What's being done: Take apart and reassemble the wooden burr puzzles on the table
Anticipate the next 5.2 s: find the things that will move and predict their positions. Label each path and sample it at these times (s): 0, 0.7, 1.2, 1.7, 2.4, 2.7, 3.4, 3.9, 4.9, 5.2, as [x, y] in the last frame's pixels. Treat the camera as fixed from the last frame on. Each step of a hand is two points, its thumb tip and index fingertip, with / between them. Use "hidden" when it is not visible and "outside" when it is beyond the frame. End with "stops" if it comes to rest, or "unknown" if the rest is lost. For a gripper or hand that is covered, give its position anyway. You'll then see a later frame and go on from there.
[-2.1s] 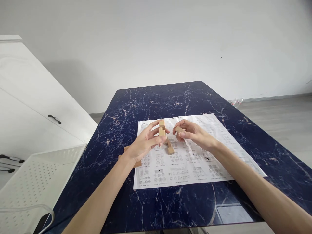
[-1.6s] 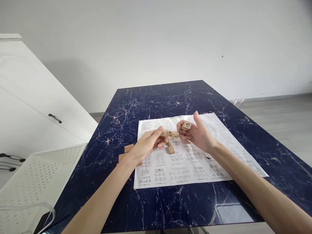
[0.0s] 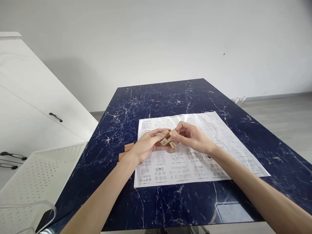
notched wooden burr block marked 1: [172, 143] [173, 138] [174, 138] [174, 138] [173, 140] [173, 141] [166, 134] [154, 127] [164, 131] [164, 131]
notched wooden burr block marked 3: [169, 137] [174, 132] [174, 133] [174, 133] [170, 135] [170, 135] [165, 127] [153, 123] [162, 127] [163, 128]
notched wooden burr block marked 2: [171, 150] [171, 150] [171, 150] [171, 150] [171, 150] [171, 150] [171, 150] [167, 144] [172, 131] [172, 132]
left hand: [170, 132]/[174, 131] [175, 137]/[178, 132] [175, 137]/[175, 133] [176, 135]/[178, 134] [168, 128]/[171, 135] [167, 129]/[169, 137] [162, 125]/[166, 125] [152, 120]/[153, 125] [168, 137]/[164, 120] [168, 137]/[165, 121]
right hand: [172, 136]/[177, 136] [173, 132]/[179, 135] [173, 131]/[180, 136] [172, 131]/[179, 136] [174, 129]/[176, 145] [173, 129]/[174, 145] [176, 125]/[177, 140] [167, 147]/[174, 147] [172, 133]/[173, 130] [172, 135]/[172, 132]

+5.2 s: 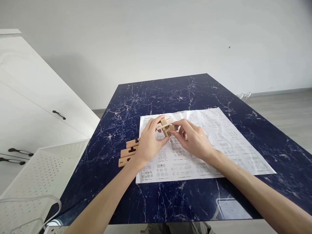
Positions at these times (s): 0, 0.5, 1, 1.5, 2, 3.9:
notched wooden burr block marked 1: [165, 127] [166, 128] [160, 122] [159, 123] [161, 123] [165, 128]
notched wooden burr block marked 3: [164, 124] [164, 125] [158, 119] [157, 119] [159, 120] [163, 126]
notched wooden burr block marked 2: [173, 128] [172, 129] [172, 122] [174, 121] [169, 125] [174, 130]
left hand: [169, 134]/[167, 117] [170, 135]/[168, 117] [169, 129]/[159, 112] [168, 128]/[158, 113] [169, 131]/[161, 113] [173, 135]/[165, 122]
right hand: [173, 131]/[174, 128] [173, 131]/[172, 129] [181, 118]/[179, 122] [177, 123]/[170, 122] [171, 133]/[163, 130] [200, 110]/[199, 113]

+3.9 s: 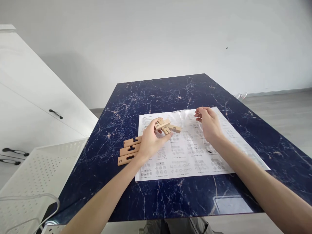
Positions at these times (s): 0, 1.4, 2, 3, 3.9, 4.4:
notched wooden burr block marked 1: [164, 127] [164, 125] [165, 126] [165, 126] [168, 131] [170, 132]
notched wooden burr block marked 2: [174, 129] [172, 126] [174, 127] [173, 125] stops
left hand: [173, 134]/[165, 120] [173, 131]/[164, 114] [175, 133]/[166, 116] [175, 133]/[166, 116] [169, 137]/[167, 120] [170, 137]/[169, 122]
right hand: [199, 109]/[197, 112] [177, 120]/[169, 123] [177, 120]/[172, 126] [175, 123]/[170, 125] [172, 126]/[179, 131] [171, 127]/[179, 132]

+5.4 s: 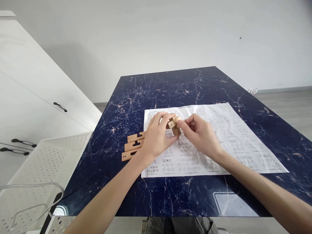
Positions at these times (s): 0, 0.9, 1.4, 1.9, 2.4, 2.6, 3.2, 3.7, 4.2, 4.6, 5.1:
notched wooden burr block marked 1: [175, 129] [176, 124] [176, 125] [176, 128] [175, 129] [176, 128] [180, 129] [178, 130] [179, 129] [209, 99] [231, 104]
notched wooden burr block marked 3: [172, 124] [173, 125] [174, 125] [172, 124] [171, 125] [172, 123] [174, 123] [173, 127] [174, 124] [207, 100] [233, 105]
notched wooden burr block marked 2: [177, 120] [182, 123] [182, 124] [178, 122] [178, 123] [177, 120] [180, 121] [179, 126] [178, 125] [210, 98] [234, 104]
left hand: [176, 132]/[177, 118] [178, 134]/[178, 118] [178, 132]/[178, 118] [177, 130]/[175, 118] [179, 133]/[176, 119] [179, 132]/[175, 117] [189, 139]/[186, 116] [186, 138]/[187, 116] [185, 137]/[186, 110] [181, 136]/[182, 120] [181, 137]/[184, 129]
right hand: [178, 121]/[185, 128] [176, 130]/[190, 135] [177, 131]/[188, 135] [179, 124]/[183, 131] [177, 127]/[184, 134] [181, 122]/[186, 134] [186, 120]/[186, 125] [184, 118]/[190, 133] [185, 118]/[195, 132] [217, 94]/[210, 110] [229, 99]/[226, 106]

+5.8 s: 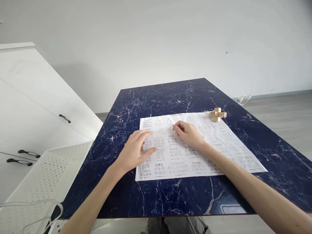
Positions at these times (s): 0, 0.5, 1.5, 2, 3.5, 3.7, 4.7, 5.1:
flat wooden slat with side notch, marked 1: [138, 143] [142, 143] [164, 135] [158, 129] [157, 127] [160, 127] [165, 131] [167, 131]
flat wooden slat with cross-shaped slot: [136, 151] [140, 152] [163, 140] [161, 140] [161, 140] [161, 140] [161, 140] hidden
flat wooden slat with oval slot, marked 2: [134, 159] [138, 160] [161, 150] [161, 150] [170, 124] [171, 123] [166, 130] [163, 135]
left hand: [155, 148]/[154, 135] [144, 161]/[143, 141] [159, 136]/[159, 135] [155, 134]/[152, 135] [153, 129]/[154, 129] [155, 133]/[155, 133] [160, 138]/[160, 138] [161, 138]/[161, 138]
right hand: [174, 126]/[176, 132] [173, 128]/[175, 134] [171, 129]/[172, 133] [168, 133]/[169, 137] [168, 131]/[165, 129] [170, 131]/[166, 125] [166, 139]/[161, 121] [164, 141]/[160, 122]

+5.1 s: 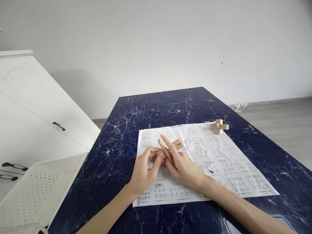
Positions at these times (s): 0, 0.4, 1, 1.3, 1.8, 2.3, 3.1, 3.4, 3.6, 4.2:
flat wooden slat with side notch, marked 1: [171, 149] [171, 148] [171, 148] [170, 149] [152, 135] [155, 142] [160, 169] [160, 168] [158, 168] [159, 172]
flat wooden slat with cross-shaped slot: hidden hidden hidden hidden [160, 160] [158, 166] [164, 158] [164, 156] [164, 156] [158, 165]
flat wooden slat with oval slot, marked 2: [166, 152] [165, 151] [165, 151] [165, 151] [148, 140] [149, 142] [155, 155] [155, 156] [153, 155] [157, 155]
left hand: [164, 156]/[164, 155] [165, 157]/[165, 160] [166, 158]/[167, 160] [166, 158]/[166, 161] [146, 142]/[149, 146] [145, 141]/[147, 148] [156, 149]/[157, 159] [155, 150]/[155, 158] [155, 149]/[152, 158] [156, 151]/[156, 160]
right hand: [166, 158]/[162, 136] [168, 159]/[159, 140] [168, 159]/[159, 140] [167, 161]/[159, 141] [163, 161]/[165, 152] [163, 167]/[166, 167] [171, 148]/[170, 150] [170, 147]/[169, 149] [170, 148]/[168, 151] [166, 155]/[163, 159]

